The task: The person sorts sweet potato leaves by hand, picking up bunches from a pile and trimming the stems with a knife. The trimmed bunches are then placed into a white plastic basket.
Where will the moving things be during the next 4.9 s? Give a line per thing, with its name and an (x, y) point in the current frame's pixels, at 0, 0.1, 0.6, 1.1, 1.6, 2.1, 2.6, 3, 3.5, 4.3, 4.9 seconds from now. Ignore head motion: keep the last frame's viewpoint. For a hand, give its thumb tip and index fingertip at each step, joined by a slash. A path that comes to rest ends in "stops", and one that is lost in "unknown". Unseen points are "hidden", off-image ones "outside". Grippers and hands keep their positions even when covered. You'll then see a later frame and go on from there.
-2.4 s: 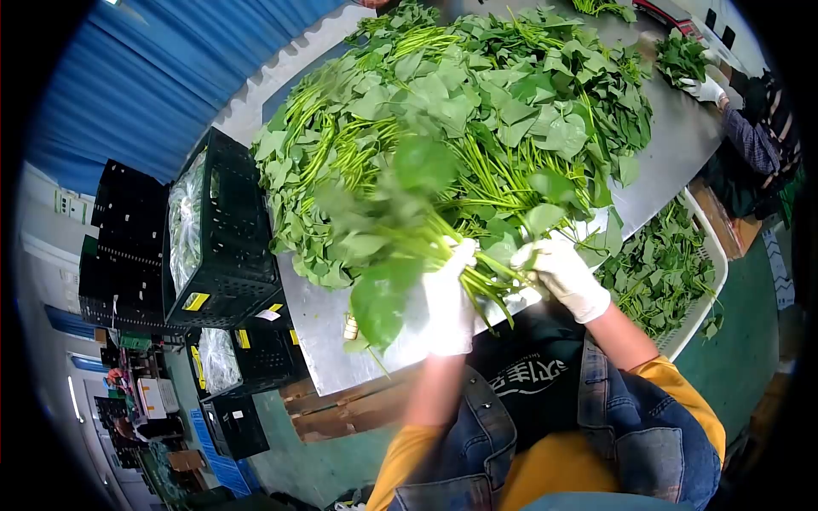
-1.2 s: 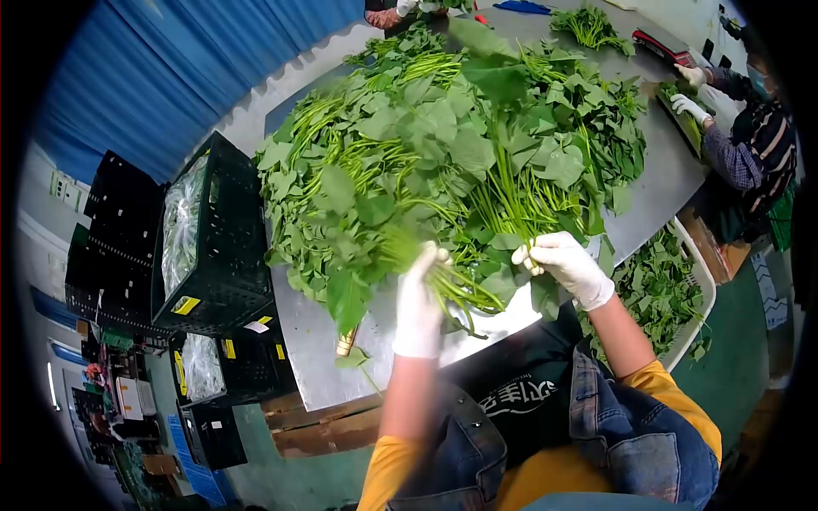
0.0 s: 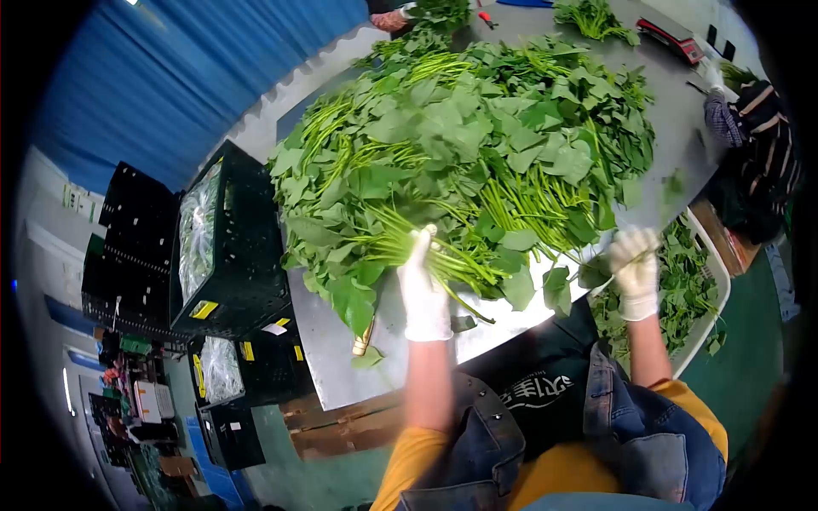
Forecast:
bunch of sweet potato leaves: (383, 243) (387, 234) (389, 256) (387, 256) (364, 278) (364, 274) (411, 236) (412, 242) (373, 256) (379, 268) (390, 263)
leafy sweet potato sprig: hidden hidden hidden hidden (494, 165) (550, 92) (443, 210) (442, 221) hidden hidden hidden
leafy sweet potato sprig: hidden hidden hidden hidden hidden hidden hidden hidden hidden (509, 142) (590, 109)
left hand: (436, 237)/(435, 230) (431, 238)/(431, 229) (449, 250)/(443, 245) (433, 264)/(430, 249) (401, 281)/(390, 259) (403, 272)/(413, 272) (478, 255)/(470, 242) (478, 261)/(473, 251) (417, 253)/(421, 241) (412, 267)/(412, 259) (429, 261)/(431, 255)
right hand: (645, 241)/(640, 242) (693, 233)/(658, 190) (547, 304)/(552, 308) (545, 251)/(540, 230) (504, 207)/(515, 200) (555, 159)/(555, 155) (494, 244)/(512, 238) (493, 263)/(497, 256) (672, 229)/(659, 210) (551, 185)/(554, 183) (572, 188)/(580, 188)

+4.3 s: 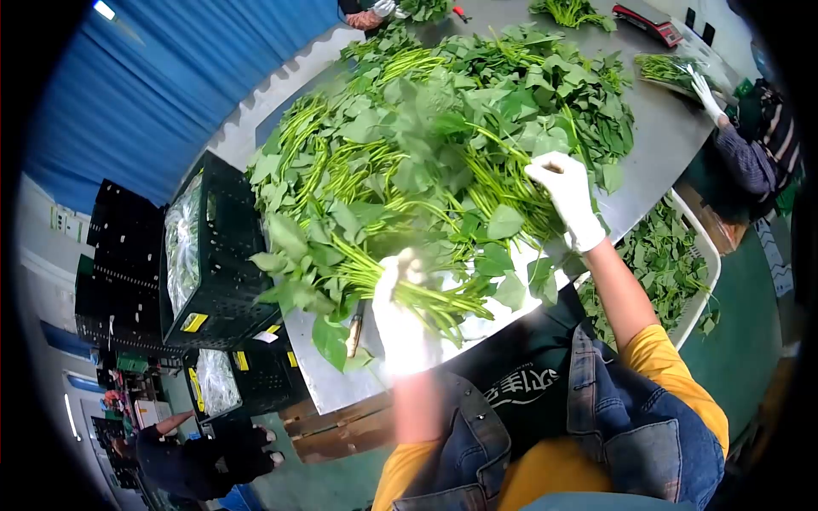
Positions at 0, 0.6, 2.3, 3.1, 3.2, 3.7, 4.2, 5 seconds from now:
bunch of sweet potato leaves: (358, 268) (370, 263) (404, 248) (350, 279) (355, 269) (415, 224) (374, 240) (356, 256)
leafy sweet potato sprig: (483, 134) (563, 95) (457, 253) hidden hidden hidden hidden hidden
leafy sweet potato sprig: hidden hidden hidden (496, 137) (509, 124) (445, 204) hidden hidden
left hand: (391, 265)/(390, 257) (408, 259)/(411, 252) (461, 268)/(461, 253) (392, 270)/(390, 265) (401, 266)/(397, 260) (476, 252)/(467, 237) (413, 250)/(407, 233) (381, 262)/(378, 248)
right hand: (528, 174)/(531, 171) (549, 176)/(557, 175) (533, 235)/(522, 246) (495, 183)/(508, 189) (500, 186)/(512, 194) (487, 262)/(498, 256) (532, 245)/(519, 247) (574, 219)/(568, 196)

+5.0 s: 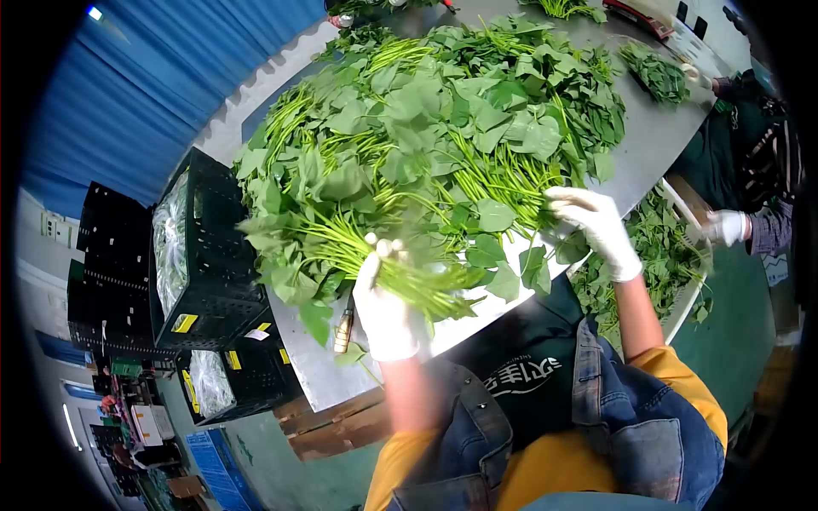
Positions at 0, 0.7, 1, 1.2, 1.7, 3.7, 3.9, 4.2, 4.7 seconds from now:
bunch of sweet potato leaves: (345, 249) (352, 258) (338, 272) (348, 260) (351, 261) (407, 230) (377, 238) (345, 240) (399, 227)
handful of leafy stems: hidden (494, 171) (495, 135) (536, 88) (568, 79) (427, 178) hidden hidden hidden
left hand: (371, 255)/(367, 240) (382, 263)/(385, 250) (372, 269)/(375, 256) (384, 261)/(388, 248) (395, 260)/(391, 252) (466, 250)/(454, 236) (448, 261)/(442, 242) (398, 252)/(401, 241) (457, 248)/(454, 235)
right hand: (567, 208)/(561, 184) (526, 212)/(525, 211) (547, 172)/(546, 162) (554, 156)/(544, 150) (589, 142)/(592, 122) (474, 243)/(461, 224) (548, 238)/(546, 250) (654, 269)/(659, 248) (482, 264)/(483, 258)

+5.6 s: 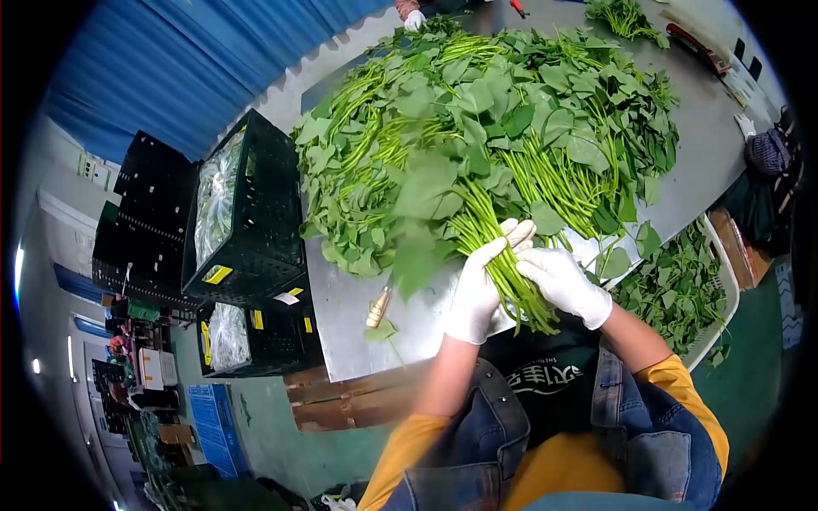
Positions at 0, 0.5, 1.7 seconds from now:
left hand: (506, 244)/(513, 223) (521, 261)/(518, 241) (502, 230)/(500, 216)
right hand: (520, 268)/(516, 266) (504, 283)/(492, 252) (722, 242)/(707, 250)

